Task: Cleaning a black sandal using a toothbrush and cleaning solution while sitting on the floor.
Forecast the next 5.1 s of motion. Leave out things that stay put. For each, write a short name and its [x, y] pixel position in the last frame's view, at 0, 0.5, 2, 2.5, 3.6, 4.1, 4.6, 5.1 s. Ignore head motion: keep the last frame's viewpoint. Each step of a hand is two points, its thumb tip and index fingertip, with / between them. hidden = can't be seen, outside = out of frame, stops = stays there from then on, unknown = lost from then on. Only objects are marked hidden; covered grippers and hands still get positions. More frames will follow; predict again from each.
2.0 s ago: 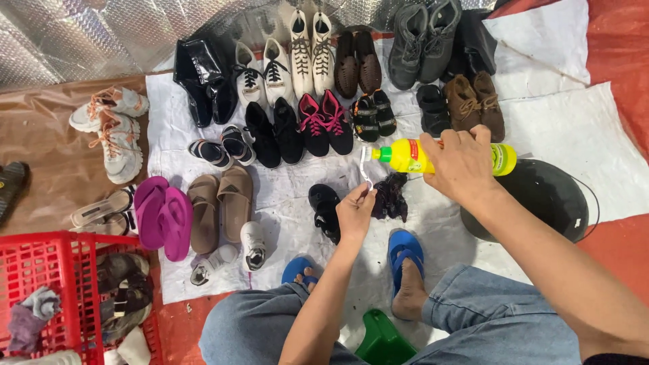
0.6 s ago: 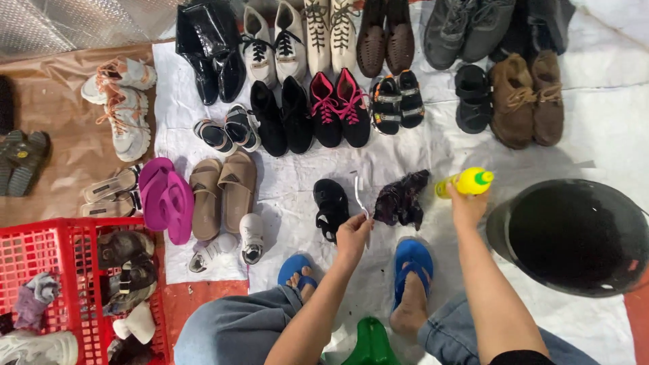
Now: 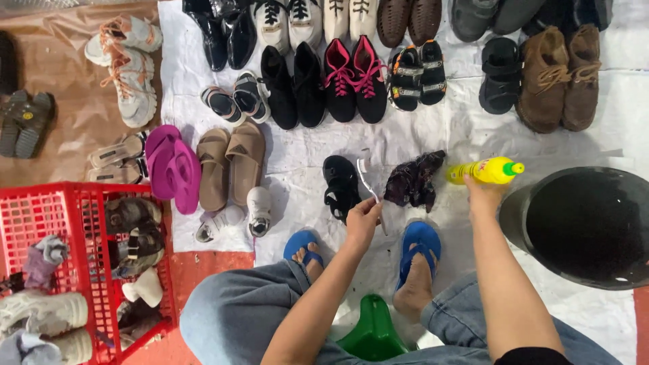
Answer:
yellow detergent bottle with green cap: [485, 171] [479, 183] stops
white and purple toothbrush: [372, 193] [378, 194] [443, 131] [413, 103] [357, 94] [377, 85] [384, 85] [341, 128]
black strapped sandal: [341, 187] [341, 187] [335, 92] [295, 128] [300, 131] [302, 127] [304, 122] [280, 110]
left hand: [383, 203]/[378, 198] [390, 208]/[386, 202] [337, 109]/[327, 103] [303, 166]/[291, 137] [293, 167]/[280, 130] [302, 159]/[298, 153] [294, 142]/[293, 140] [272, 122]/[277, 122]
right hand: [464, 174]/[506, 177] [396, 214]/[388, 218] [438, 171]/[437, 168] [425, 167]/[416, 143] [397, 117]/[383, 97] [411, 119]/[398, 99] [411, 130]/[399, 100] [369, 158]/[358, 139]

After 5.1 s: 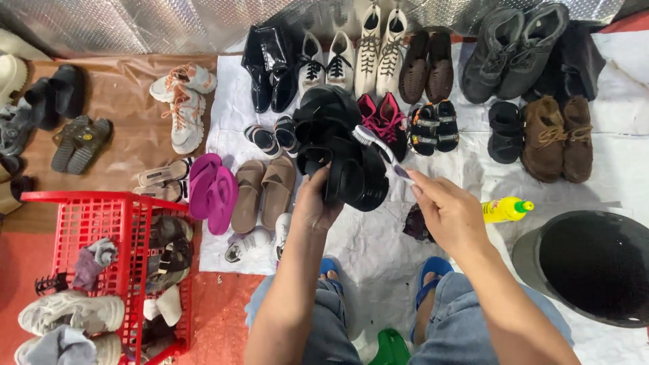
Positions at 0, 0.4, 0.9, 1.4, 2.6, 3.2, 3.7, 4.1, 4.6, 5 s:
white and purple toothbrush: [393, 162] [413, 132] [397, 138] [383, 150] [411, 131] [397, 146] [388, 147] [390, 147] [403, 139] [405, 138]
black strapped sandal: [339, 149] [364, 166] [357, 147] [353, 143] [366, 151] [329, 133] [359, 141] [355, 143] [323, 130] [335, 132]
left hand: [332, 158]/[333, 159] [361, 176]/[356, 180] [365, 169]/[359, 177] [363, 170]/[357, 170] [362, 174]/[361, 173] [327, 150]/[327, 144] [361, 163]/[357, 164] [352, 162]/[348, 157] [325, 154]/[322, 147] [336, 151]/[331, 141]
right hand: [416, 187]/[407, 171] [430, 163]/[422, 145] [415, 176]/[408, 156] [401, 182]/[395, 165] [431, 165]/[425, 143] [421, 175]/[413, 158] [411, 177]/[403, 162] [414, 172]/[407, 157] [423, 171]/[417, 155] [426, 171]/[419, 153]

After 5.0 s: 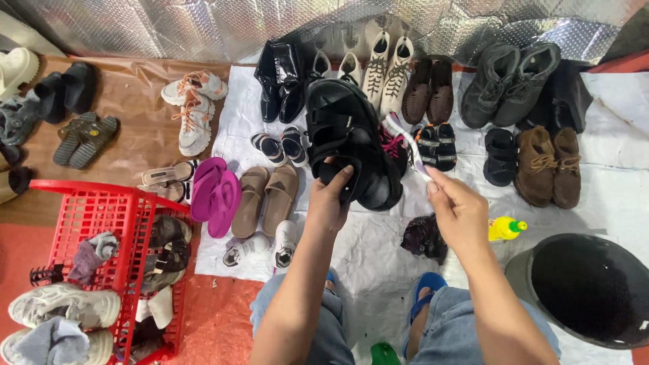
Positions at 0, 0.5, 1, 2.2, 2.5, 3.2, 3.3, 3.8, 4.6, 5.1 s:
white and purple toothbrush: [416, 154] [377, 174] [384, 172] [426, 146] [483, 142] [530, 147] [531, 147] [434, 147] [371, 187] [383, 177]
black strapped sandal: [350, 144] [331, 134] [332, 134] [350, 136] [389, 150] [397, 156] [406, 161] [398, 201] [356, 139] [334, 129]
left hand: [350, 162]/[345, 153] [347, 163]/[335, 153] [346, 165]/[334, 155] [357, 171]/[326, 146] [384, 183]/[359, 151] [376, 188]/[364, 150] [380, 188]/[375, 149] [409, 217]/[404, 199] [345, 177]/[326, 140] [335, 168]/[310, 138]
right hand: [434, 187]/[428, 169] [399, 201]/[391, 186] [406, 197]/[400, 182] [430, 197]/[424, 186] [437, 175]/[450, 176] [452, 185]/[483, 186] [447, 188]/[481, 187] [406, 191]/[427, 193] [395, 213]/[382, 197] [404, 199]/[394, 184]

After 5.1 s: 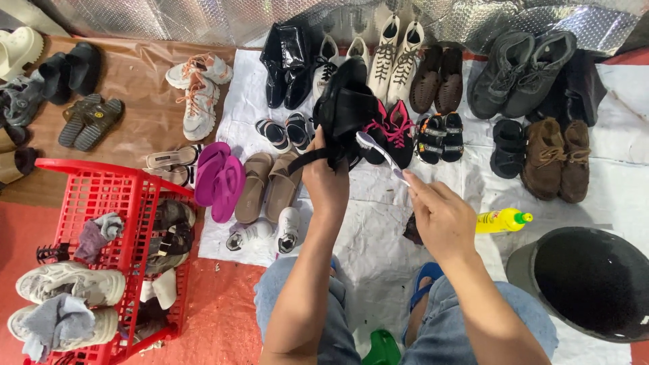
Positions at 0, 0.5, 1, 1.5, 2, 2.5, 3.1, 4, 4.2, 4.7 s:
white and purple toothbrush: [392, 164] [421, 148] [396, 160] [399, 156] [407, 152] [420, 149] [418, 161] [452, 137] [415, 167] [406, 180]
black strapped sandal: [343, 114] [335, 115] [347, 118] [352, 127] [340, 123] [320, 120] [357, 134] [381, 153] [353, 137] [340, 132]
left hand: [342, 155]/[318, 122] [339, 152]/[313, 128] [349, 157]/[327, 132] [359, 153]/[345, 140] [344, 143]/[332, 133] [319, 138]/[321, 136] [350, 151]/[352, 153] [365, 173]/[365, 168] [341, 159]/[346, 159] [337, 148]/[349, 149]
right hand: [414, 188]/[403, 172] [439, 178]/[432, 159] [413, 188]/[406, 171] [414, 186]/[410, 167] [421, 185]/[416, 165] [438, 182]/[431, 163] [443, 183]/[436, 167] [467, 170]/[464, 150] [441, 194]/[430, 172] [432, 199]/[425, 184]

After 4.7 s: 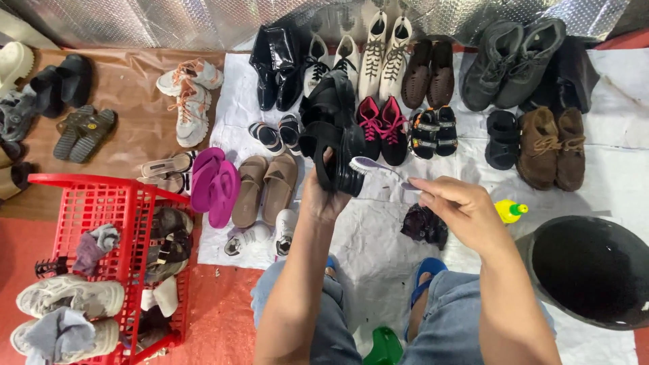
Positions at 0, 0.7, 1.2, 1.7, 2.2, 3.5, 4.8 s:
white and purple toothbrush: [398, 176] [401, 167] [395, 165] [388, 158] [387, 162] [398, 158] [445, 138]
black strapped sandal: [331, 132] [328, 125] [328, 120] [332, 117] [352, 109] [300, 117] [379, 136]
left hand: [329, 148]/[341, 149] [326, 150]/[335, 153] [343, 153]/[325, 134] [309, 152]/[319, 127] [354, 159]/[334, 126] [285, 141]/[284, 120] [366, 163]/[346, 135]
right hand: [424, 195]/[416, 180] [426, 189]/[417, 175] [423, 184]/[414, 187] [411, 182]/[402, 164] [406, 190]/[395, 170] [421, 193]/[417, 172] [467, 173]/[462, 157]

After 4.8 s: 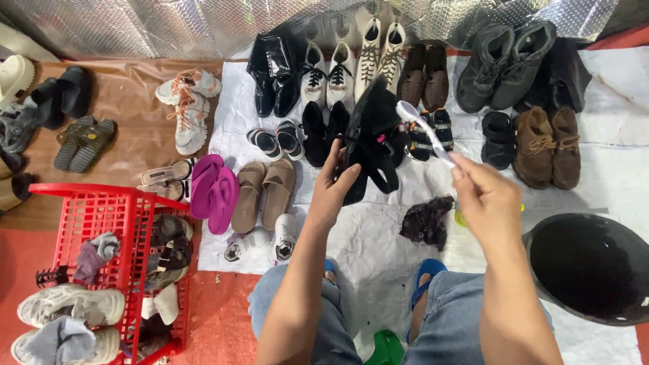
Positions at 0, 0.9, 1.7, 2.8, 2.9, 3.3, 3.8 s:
white and purple toothbrush: [434, 140] [449, 136] [464, 132] [478, 127] [440, 155] [471, 135] [484, 128]
black strapped sandal: [370, 139] [398, 153] [399, 158] [396, 156] [394, 153] [396, 149] [395, 147]
left hand: [358, 166]/[338, 139] [368, 183]/[369, 152] [372, 190]/[371, 152] [357, 190]/[367, 154] [357, 189]/[367, 153] [355, 188]/[363, 151] [359, 192]/[359, 147]
right hand: [457, 173]/[451, 157] [467, 162]/[465, 146] [481, 166]/[478, 150] [494, 167]/[493, 148] [468, 179]/[463, 165] [495, 170]/[490, 153] [499, 167]/[497, 148]

